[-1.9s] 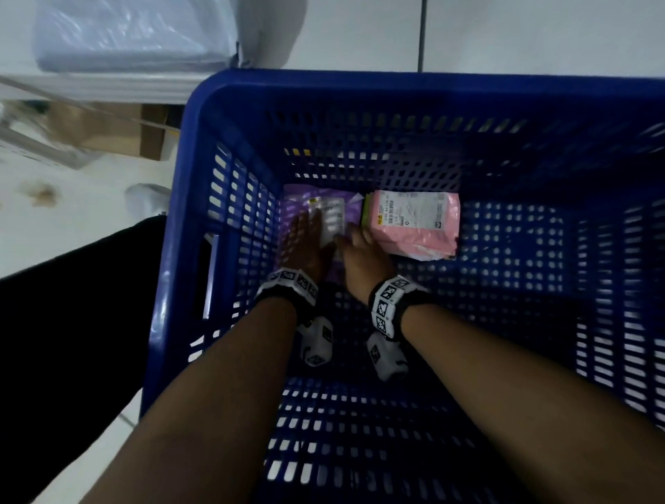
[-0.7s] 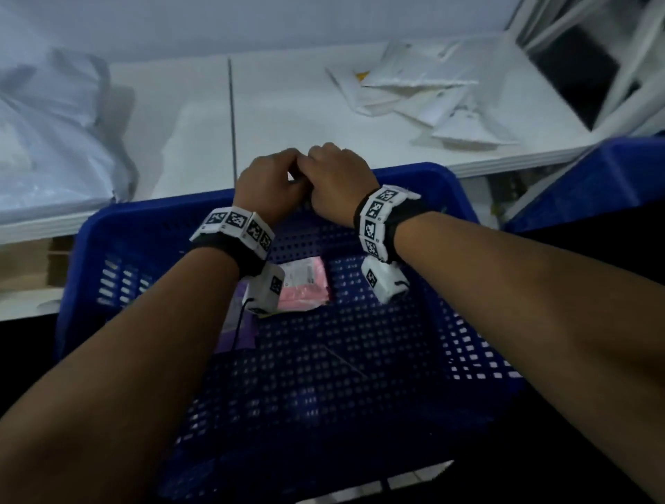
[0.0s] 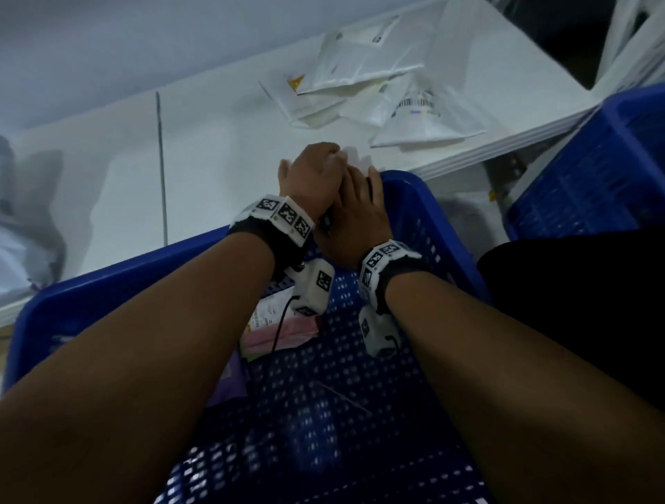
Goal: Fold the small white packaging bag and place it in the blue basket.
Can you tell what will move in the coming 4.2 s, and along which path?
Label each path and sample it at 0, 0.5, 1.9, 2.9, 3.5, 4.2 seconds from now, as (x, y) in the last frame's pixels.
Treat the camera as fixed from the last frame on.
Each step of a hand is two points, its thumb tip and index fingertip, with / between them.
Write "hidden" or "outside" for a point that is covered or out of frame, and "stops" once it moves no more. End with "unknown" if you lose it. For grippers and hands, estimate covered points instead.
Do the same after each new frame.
small white packaging bag with yellow sticker: (298, 100) (298, 100) (203, 177) stops
left hand: (337, 152)/(337, 151) (304, 140)/(298, 116) (176, 229)/(172, 218) (177, 207)/(177, 203) (176, 215)/(173, 213) (187, 219)/(182, 211)
right hand: (312, 222)/(323, 172) (322, 150)/(331, 144) (233, 195)/(233, 195) (239, 198)/(240, 195) (234, 191)/(241, 188) (240, 198)/(232, 186)

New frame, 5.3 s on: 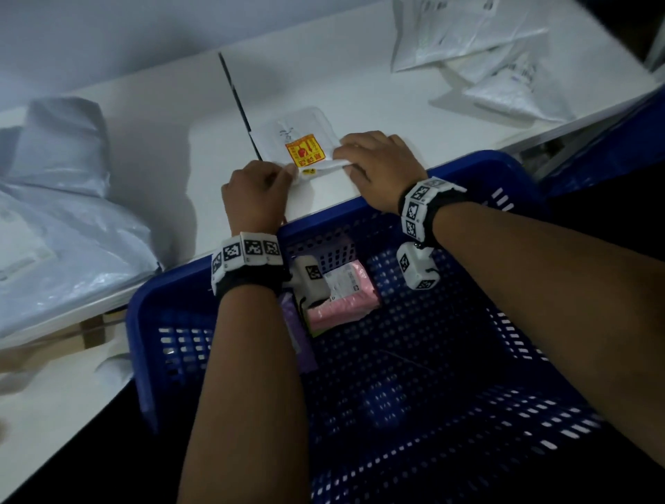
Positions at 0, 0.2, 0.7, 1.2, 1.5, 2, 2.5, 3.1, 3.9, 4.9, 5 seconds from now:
small white packaging bag with yellow sticker: (299, 143) (301, 144) (312, 145) (323, 147) (305, 121) (320, 160) (329, 161) (318, 169) (331, 161) stops
left hand: (290, 164)/(287, 175) (290, 160)/(288, 172) (326, 181)/(298, 145) (312, 162)/(311, 164) (282, 148)/(289, 146) (267, 162)/(261, 157) (313, 158)/(297, 131) (311, 160)/(294, 133) (311, 159)/(289, 135) (304, 157)/(278, 136) (305, 157)/(278, 136)
right hand: (351, 165)/(337, 153) (351, 167)/(338, 154) (353, 151)/(346, 151) (353, 152)/(348, 138) (356, 150)/(355, 115) (356, 148)/(356, 150) (351, 154)/(350, 125) (315, 154)/(320, 128) (356, 141)/(368, 115) (337, 156)/(334, 127) (352, 146)/(358, 119)

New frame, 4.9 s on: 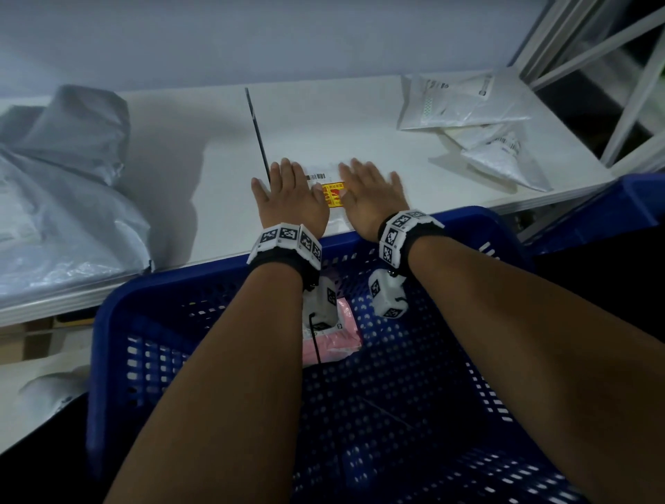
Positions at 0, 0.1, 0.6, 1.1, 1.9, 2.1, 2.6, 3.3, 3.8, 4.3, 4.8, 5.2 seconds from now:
right hand: (344, 190)/(344, 166) (359, 183)/(366, 162) (348, 187)/(348, 163) (334, 193)/(336, 168) (326, 202)/(341, 169) (329, 201)/(342, 169) (329, 199)/(342, 170) (328, 197)/(343, 170) (334, 191)/(337, 164) (359, 180)/(373, 155) (338, 187)/(342, 163) (352, 182)/(370, 162)

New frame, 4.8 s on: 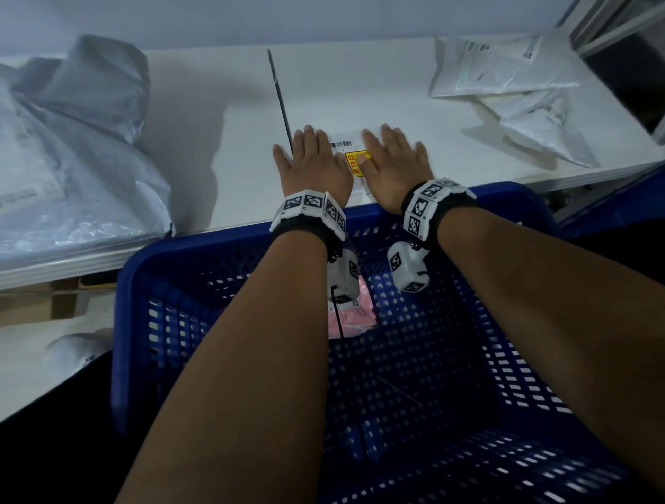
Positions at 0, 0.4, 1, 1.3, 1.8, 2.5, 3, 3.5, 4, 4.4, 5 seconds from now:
small white packaging bag with yellow sticker: (354, 163) (358, 162) (356, 163) (353, 166) (358, 158) (380, 204) (371, 300) (326, 320) (323, 310) (320, 305) (323, 311)
left hand: (336, 154)/(316, 132) (337, 154)/(316, 132) (326, 154)/(299, 133) (317, 151)/(298, 124) (327, 137)/(320, 158) (389, 203)/(393, 209) (362, 297)/(344, 299) (301, 315)/(294, 310) (302, 312)/(287, 297) (320, 332)/(317, 301) (306, 327)/(309, 291)
right hand: (363, 156)/(368, 131) (378, 152)/(397, 131) (381, 150)/(398, 147) (380, 151)/(396, 152) (387, 135)/(390, 144) (397, 177)/(396, 182) (403, 284)/(404, 291) (356, 323)/(353, 322) (357, 305)/(360, 282) (326, 329)/(327, 299) (329, 322)/(331, 286)

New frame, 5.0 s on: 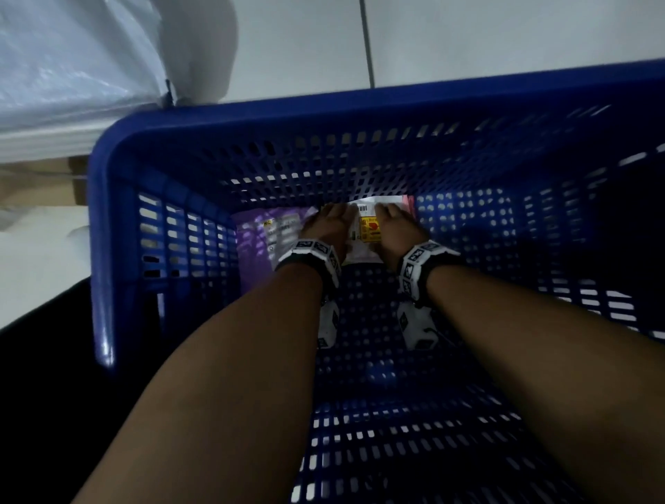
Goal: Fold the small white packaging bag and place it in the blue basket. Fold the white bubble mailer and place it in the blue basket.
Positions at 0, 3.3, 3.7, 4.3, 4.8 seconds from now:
left hand: (345, 245)/(352, 204) outside outside outside outside
right hand: (371, 243)/(379, 200) (556, 16)/outside (553, 19)/outside (540, 37)/outside (560, 22)/outside

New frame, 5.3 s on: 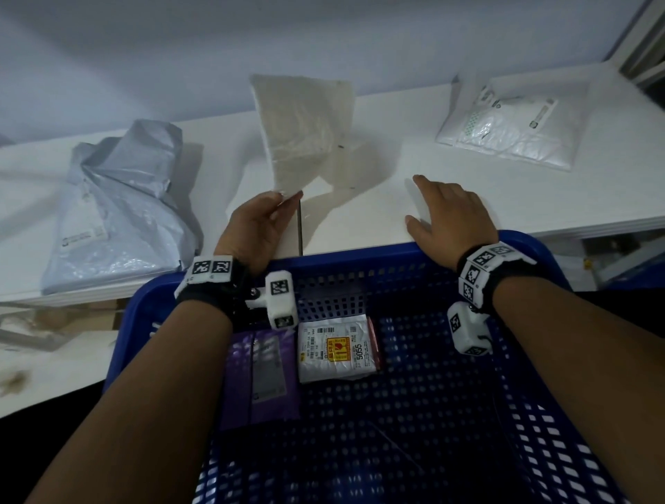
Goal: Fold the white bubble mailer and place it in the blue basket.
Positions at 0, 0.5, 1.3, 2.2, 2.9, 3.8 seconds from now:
white bubble mailer: (303, 132) (377, 189) (367, 193) (347, 198) (352, 170) (343, 186)
left hand: (284, 202)/(289, 194) (304, 211)/(312, 205) (317, 190)/(323, 214) (299, 214)/(310, 205) (319, 166)/(321, 196) (325, 151)/(309, 164)
right hand: (412, 217)/(421, 178) (411, 217)/(437, 166) (415, 222)/(416, 177) (402, 226)/(419, 180) (400, 235)/(383, 212) (384, 137)/(358, 164)

